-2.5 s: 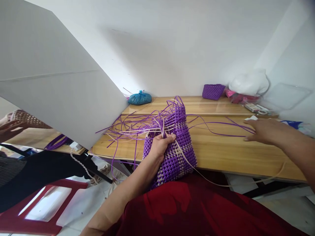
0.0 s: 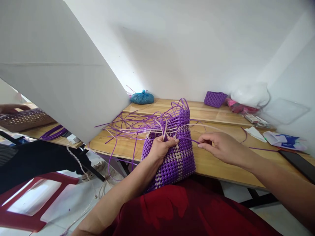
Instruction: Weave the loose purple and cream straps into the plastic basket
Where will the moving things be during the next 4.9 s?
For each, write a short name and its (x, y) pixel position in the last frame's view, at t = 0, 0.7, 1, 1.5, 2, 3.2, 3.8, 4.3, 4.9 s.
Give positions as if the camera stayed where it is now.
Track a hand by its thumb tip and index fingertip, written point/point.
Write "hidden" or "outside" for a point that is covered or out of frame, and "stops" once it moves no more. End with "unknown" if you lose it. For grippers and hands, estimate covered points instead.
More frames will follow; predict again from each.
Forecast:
purple plastic strap: (196, 142) (181, 139) (181, 140) (179, 139) (177, 138) (174, 138) (166, 136) (163, 135) (156, 110)
left hand: (181, 140)/(175, 141) (183, 143)/(177, 142) (182, 142)/(176, 142) (184, 143)/(177, 143) (183, 143)/(177, 144) (185, 146)/(180, 142) (184, 142)/(181, 139) (186, 143)/(182, 140) (186, 143)/(181, 143)
right hand: (199, 143)/(201, 148) (182, 138)/(179, 140) (184, 140)/(177, 139) (184, 136)/(181, 139) (183, 137)/(183, 141) (183, 139)/(179, 141) (163, 140)/(174, 148) (164, 136)/(164, 140) (154, 105)/(144, 118)

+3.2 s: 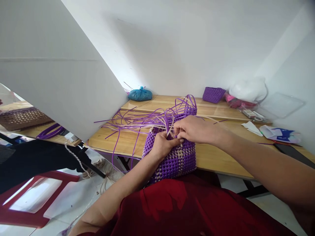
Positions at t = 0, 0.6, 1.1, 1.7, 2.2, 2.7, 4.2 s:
purple plastic strap: (172, 134) (164, 132) (162, 130) (153, 105) (156, 132) (146, 157) (107, 153)
right hand: (181, 134)/(178, 137) (161, 136)/(172, 143) (162, 131)/(163, 135) (152, 99)/(142, 113) (164, 132)/(168, 138) (177, 133)/(178, 135) (188, 142)/(186, 147)

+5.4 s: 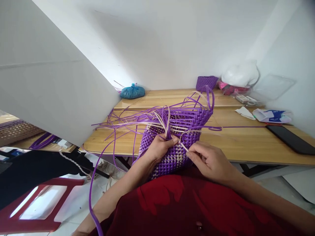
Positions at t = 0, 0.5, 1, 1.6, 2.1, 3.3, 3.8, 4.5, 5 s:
purple and cream woven basket: (171, 144) (168, 144) (167, 144) (167, 144) (166, 144) (169, 141) (169, 141) (168, 143) (166, 139)
cream plastic strap: (184, 147) (180, 147) (180, 146) (180, 128) (178, 144) (185, 109) (185, 115) (194, 127) (214, 78)
purple plastic strap: (97, 164) (99, 170) (94, 171) (94, 168) (94, 169) (99, 157) (105, 161) hidden hidden
left hand: (180, 139)/(179, 142) (178, 140)/(175, 142) (177, 141)/(174, 140) (175, 137)/(174, 138) (175, 137)/(175, 136) (173, 132)/(171, 134) (172, 129)/(170, 131) (174, 132)/(171, 133) (166, 137)/(166, 129)
right hand: (189, 153)/(192, 158) (184, 153)/(183, 156) (183, 151)/(183, 155) (185, 132)/(177, 128) (176, 133)/(178, 135) (188, 93)/(195, 95) (195, 114)/(198, 119) (174, 101)/(176, 110) (230, 75)/(227, 76)

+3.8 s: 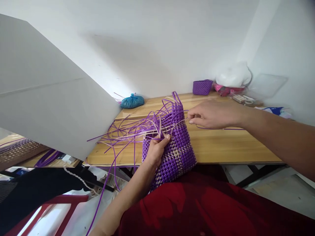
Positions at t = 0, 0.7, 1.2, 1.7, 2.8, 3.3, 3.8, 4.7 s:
cream plastic strap: (183, 121) (192, 132) (207, 83) hidden hidden hidden hidden hidden
purple plastic strap: hidden hidden hidden hidden (158, 134) (185, 91) hidden hidden
left hand: (171, 136)/(170, 138) (173, 139)/(171, 140) (166, 144)/(166, 136) (156, 154)/(165, 142) (165, 146)/(167, 138) (170, 141)/(169, 136) (168, 142)/(167, 139) (168, 139)/(165, 138)
right hand: (192, 119)/(195, 124) (170, 109)/(173, 117) (221, 79)/(218, 80) (167, 131)/(163, 132) (167, 139)/(163, 138) (194, 64)/(188, 74) (176, 103)/(182, 108) (210, 109)/(210, 118)

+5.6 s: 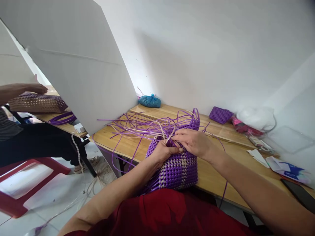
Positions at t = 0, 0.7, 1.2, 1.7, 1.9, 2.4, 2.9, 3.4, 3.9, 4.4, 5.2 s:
cream plastic strap: (175, 134) (184, 152) (178, 143) (178, 144) (186, 160) (196, 183) (182, 170) (188, 180) (190, 180) (189, 181) (188, 182)
purple plastic strap: (225, 184) (225, 184) (225, 184) (225, 184) (225, 184) (225, 184) (225, 184) (210, 177) (210, 180) (184, 144) (183, 144)
right hand: (179, 140)/(172, 139) (189, 148)/(179, 140) (186, 156)/(178, 141) (182, 159)/(177, 142) (192, 169)/(187, 162) (220, 200)/(222, 209) (187, 187)/(193, 196) (183, 146)/(181, 147) (180, 146)/(179, 148) (185, 153)/(189, 158) (188, 148)/(187, 153)

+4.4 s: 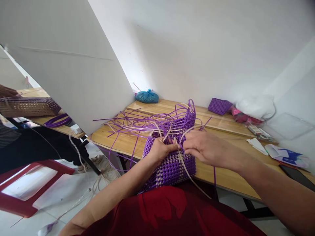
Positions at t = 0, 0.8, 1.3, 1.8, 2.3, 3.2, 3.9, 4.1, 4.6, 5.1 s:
cream plastic strap: (188, 174) (187, 176) (187, 176) (191, 173) (192, 173) (191, 148) (189, 131) (202, 95) (192, 128) hidden
purple plastic strap: (182, 139) (182, 138) (222, 174) (218, 173) (215, 173) hidden (222, 157) (223, 157) (221, 156) (211, 164)
right hand: (183, 147)/(188, 152) (186, 142)/(185, 148) (180, 139)/(176, 142) (185, 142)/(187, 145) (189, 139)/(193, 148) (200, 151)/(193, 151) (198, 122)/(197, 126) (218, 79)/(212, 85) (199, 126)/(205, 130) (194, 150)/(195, 155)

